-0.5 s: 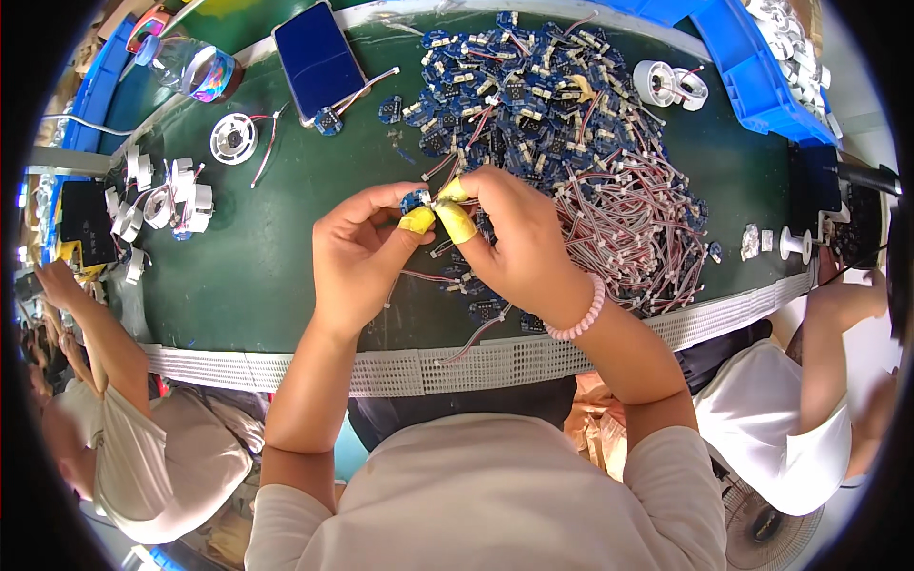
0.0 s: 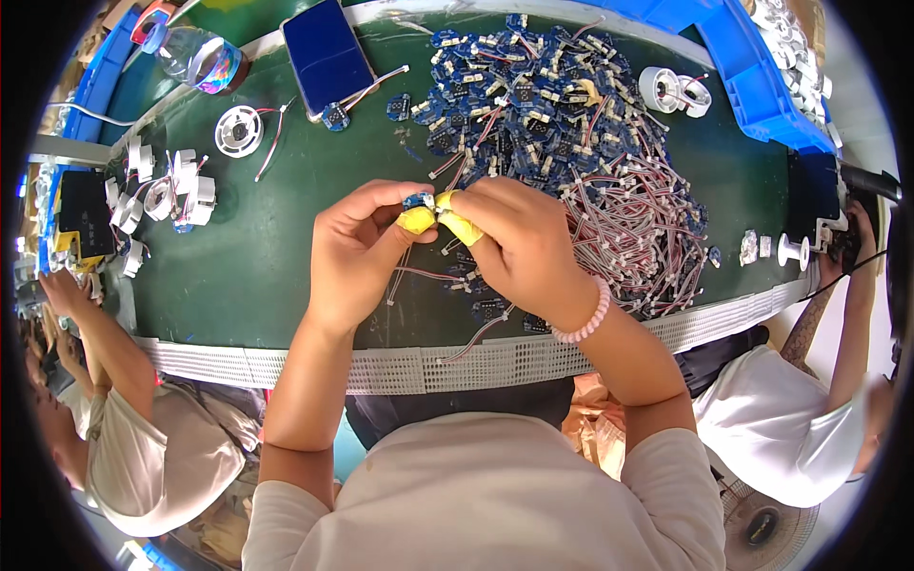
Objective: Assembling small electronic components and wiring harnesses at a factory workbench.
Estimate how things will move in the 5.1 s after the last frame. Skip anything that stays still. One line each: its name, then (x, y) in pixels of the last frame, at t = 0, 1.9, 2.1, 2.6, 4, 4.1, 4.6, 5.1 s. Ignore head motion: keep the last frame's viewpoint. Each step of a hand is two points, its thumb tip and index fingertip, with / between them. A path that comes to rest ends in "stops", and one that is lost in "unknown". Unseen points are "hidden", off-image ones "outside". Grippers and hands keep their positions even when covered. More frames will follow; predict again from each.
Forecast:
small blue circuit board: (417, 203) (393, 212) (199, 198) (334, 138) stops
small blue circuit board: hidden hidden hidden (254, 220) (359, 241) (411, 239) (436, 228) (419, 217)
red and white connector wire: (438, 208) (414, 217) (370, 192) (291, 148) stops
red and white connector wire: (424, 273) (424, 273) (424, 273) hidden (378, 214) (431, 229) (464, 215) (446, 206)
left hand: (420, 217)/(425, 187) (397, 235)/(408, 213) (203, 209)/(202, 185) (260, 231)/(260, 210) (374, 259)/(372, 223) (419, 251)/(424, 224) (445, 240)/(447, 214) (422, 230)/(430, 210)
right hand: (466, 232)/(454, 208) (450, 246)/(429, 221) (548, 178)/(536, 167) (393, 286)/(390, 269) (441, 237)/(429, 216) (462, 268)/(449, 249) (476, 229)/(466, 210) (473, 247)/(465, 222)

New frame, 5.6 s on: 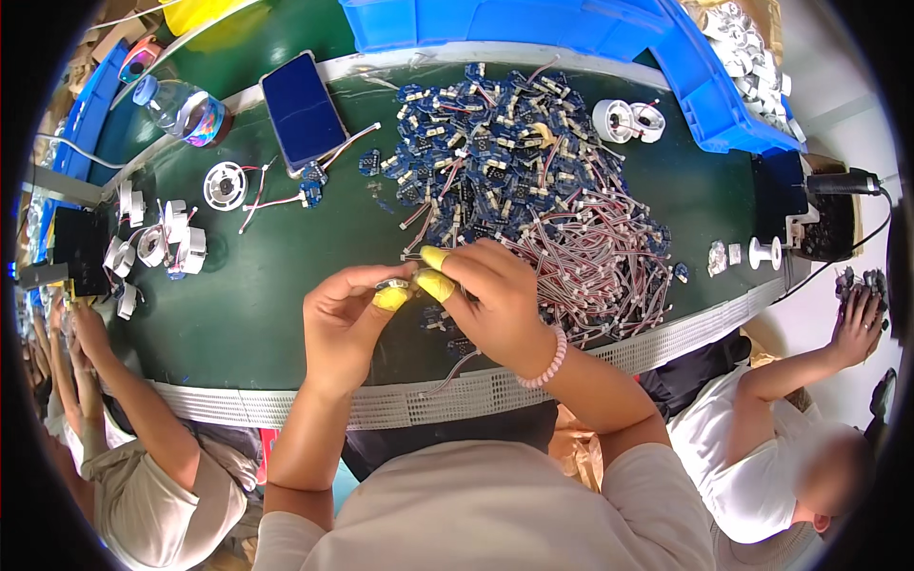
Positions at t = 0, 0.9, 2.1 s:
small blue circuit board: (393, 284) (407, 300) (390, 255)
red and white connector wire: (413, 266) (427, 298) hidden
white round plastic housing: (614, 121) (614, 121) (420, 285)
left hand: (398, 293)/(400, 269) (413, 309)/(419, 290) (390, 267)/(391, 245)
right hand: (437, 279)/(434, 261) (444, 310)/(446, 302) (438, 265)/(429, 245)

